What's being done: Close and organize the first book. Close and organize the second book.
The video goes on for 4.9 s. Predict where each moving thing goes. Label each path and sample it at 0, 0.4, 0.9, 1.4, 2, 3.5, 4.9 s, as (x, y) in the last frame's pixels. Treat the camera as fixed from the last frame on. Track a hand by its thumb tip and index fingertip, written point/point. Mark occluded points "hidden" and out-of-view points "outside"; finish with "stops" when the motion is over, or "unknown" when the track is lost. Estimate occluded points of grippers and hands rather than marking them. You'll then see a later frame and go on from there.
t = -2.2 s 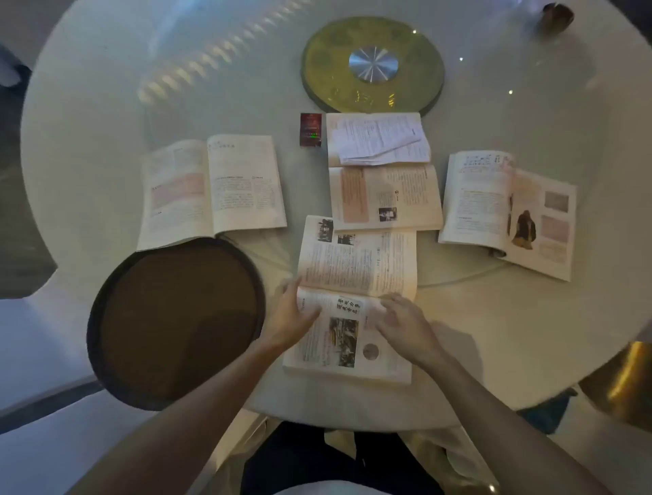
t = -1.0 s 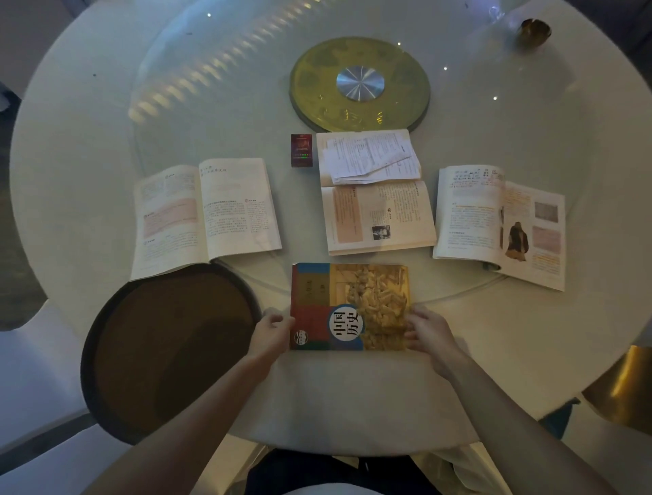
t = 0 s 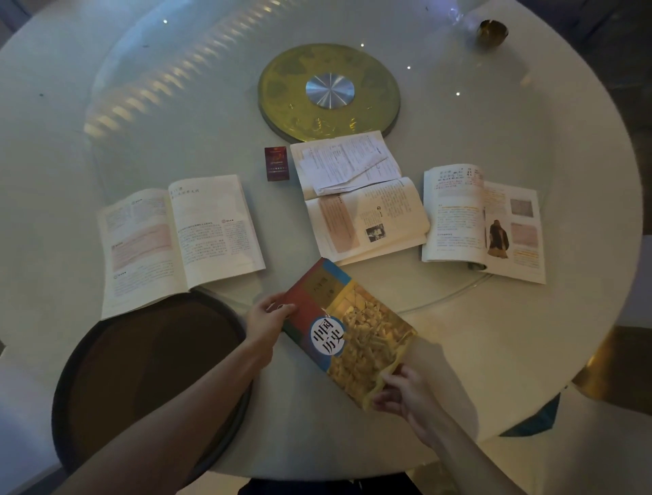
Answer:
Chinese history textbook with golden cover: (346, 333) (321, 326) (325, 312) (342, 289) (346, 280) stops
Chinese history textbook with horse chariot cover: (483, 223) (483, 223) (483, 223) (483, 223) (483, 223) (521, 237) (340, 294)
left hand: (295, 305)/(291, 296) (282, 300)/(275, 281) (293, 285)/(291, 266) (316, 275)/(312, 253) (448, 243)/(446, 250) (548, 261)/(542, 269) (307, 310)/(306, 304)
right hand: (381, 378)/(378, 373) (339, 367)/(335, 367) (364, 360)/(361, 342) (380, 322)/(381, 331) (522, 260)/(527, 260) (553, 250)/(538, 248) (380, 303)/(373, 300)

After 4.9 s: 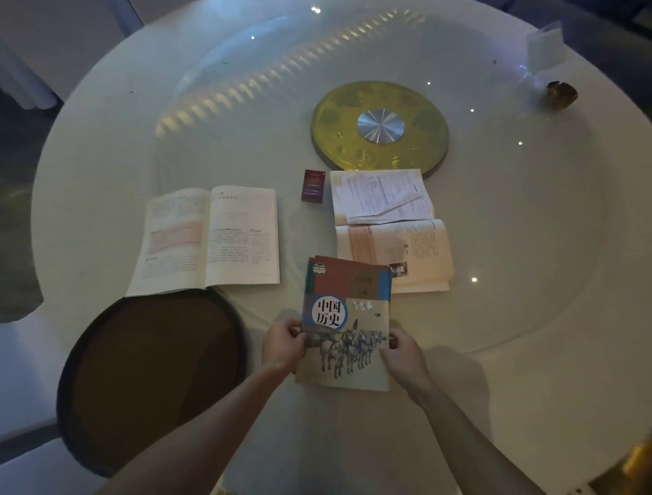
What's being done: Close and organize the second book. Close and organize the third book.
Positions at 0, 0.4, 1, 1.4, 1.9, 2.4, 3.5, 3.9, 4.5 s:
world history textbook with red back and blue picture cover: (389, 227) (389, 227) (389, 227) (404, 226) (464, 228) (455, 261) (451, 260) (445, 265) (446, 268)
left hand: (309, 334)/(309, 327) (306, 326)/(305, 314) (341, 239)/(330, 242) (364, 228)/(363, 228) (420, 219)/(404, 210) (404, 259)/(399, 246) (419, 244)/(400, 232) (410, 241)/(398, 238) (404, 235)/(402, 234)
right hand: (382, 344)/(375, 340) (380, 347)/(380, 334) (447, 244)/(442, 250) (460, 247)/(453, 250) (515, 258)/(510, 250) (496, 305)/(501, 290) (507, 259)/(501, 255) (479, 240)/(478, 239) (474, 251)/(474, 249)

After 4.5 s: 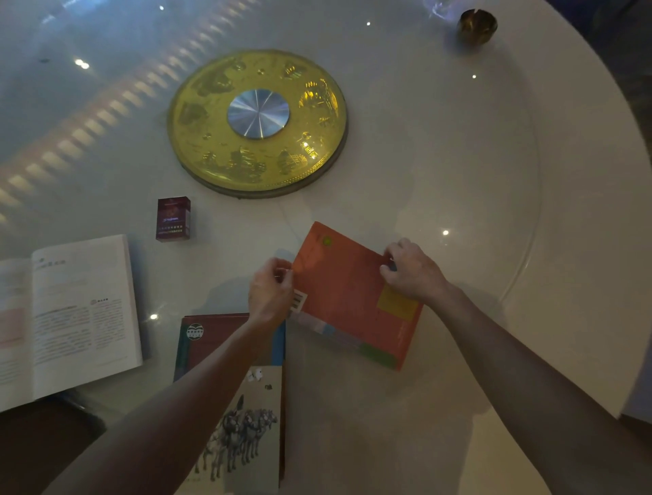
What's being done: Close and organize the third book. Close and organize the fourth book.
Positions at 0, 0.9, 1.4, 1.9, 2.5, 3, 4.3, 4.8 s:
world history textbook with red back and blue picture cover: (354, 294) (350, 275) (294, 326) (236, 361) (215, 428) (218, 417) (233, 342) (233, 342)
world history book with tan cover: (36, 322) (36, 322) (36, 322) (36, 322) (36, 322) (36, 322) (36, 322) (49, 327)
left hand: (291, 268)/(291, 265) (311, 251)/(309, 252) (247, 374)/(253, 352) (166, 397)/(186, 385) (159, 451)/(161, 442) (165, 439)/(174, 451) (51, 350)/(56, 341) outside
right hand: (385, 266)/(388, 260) (405, 235)/(385, 280) (334, 293)/(330, 301) (273, 363)/(263, 335) (264, 434)/(259, 425) (266, 428)/(264, 422) (177, 324)/(198, 301) (106, 326)/(124, 322)

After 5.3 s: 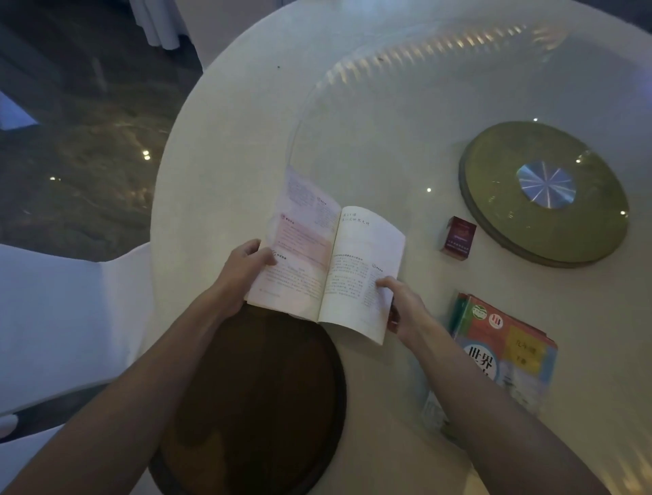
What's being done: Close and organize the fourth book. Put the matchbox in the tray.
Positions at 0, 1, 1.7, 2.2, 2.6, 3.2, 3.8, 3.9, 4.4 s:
world history book with tan cover: (329, 264) (377, 305) (500, 384) (491, 389) (491, 388) (487, 380) stops
left hand: (274, 262)/(277, 260) (343, 317)/(326, 306) (454, 369)/(459, 377) (449, 394)/(441, 385) (454, 377)/(452, 367) (447, 374)/(446, 356) (444, 342)/(437, 324) (442, 310)/(431, 295) (451, 243)/(437, 237)
right hand: (376, 284)/(377, 287) (412, 316)/(413, 289) (548, 410)/(528, 416) (540, 429)/(528, 432) (538, 413)/(532, 426) (535, 405)/(527, 409) (549, 356)/(550, 381) (545, 321)/(545, 341) (488, 250)/(480, 247)

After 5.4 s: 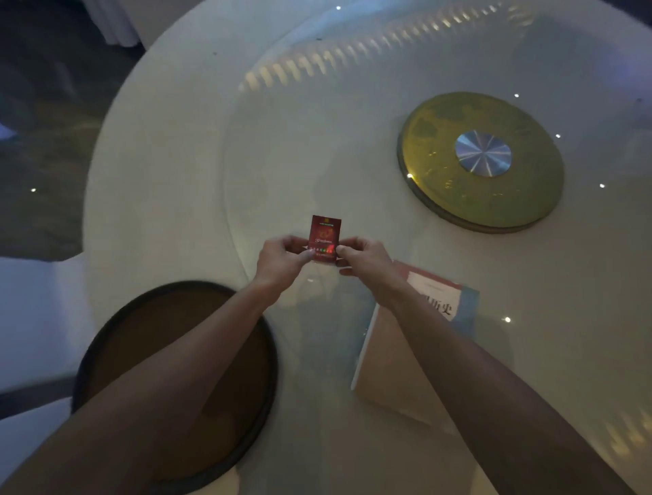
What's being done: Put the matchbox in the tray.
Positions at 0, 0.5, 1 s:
small red matchbox: (324, 238) (228, 332) (210, 348)
left hand: (311, 254)/(307, 247) (208, 342)/(212, 330) (193, 360)/(195, 344)
right hand: (336, 253)/(333, 253) (224, 355)/(238, 346) (200, 377)/(216, 362)

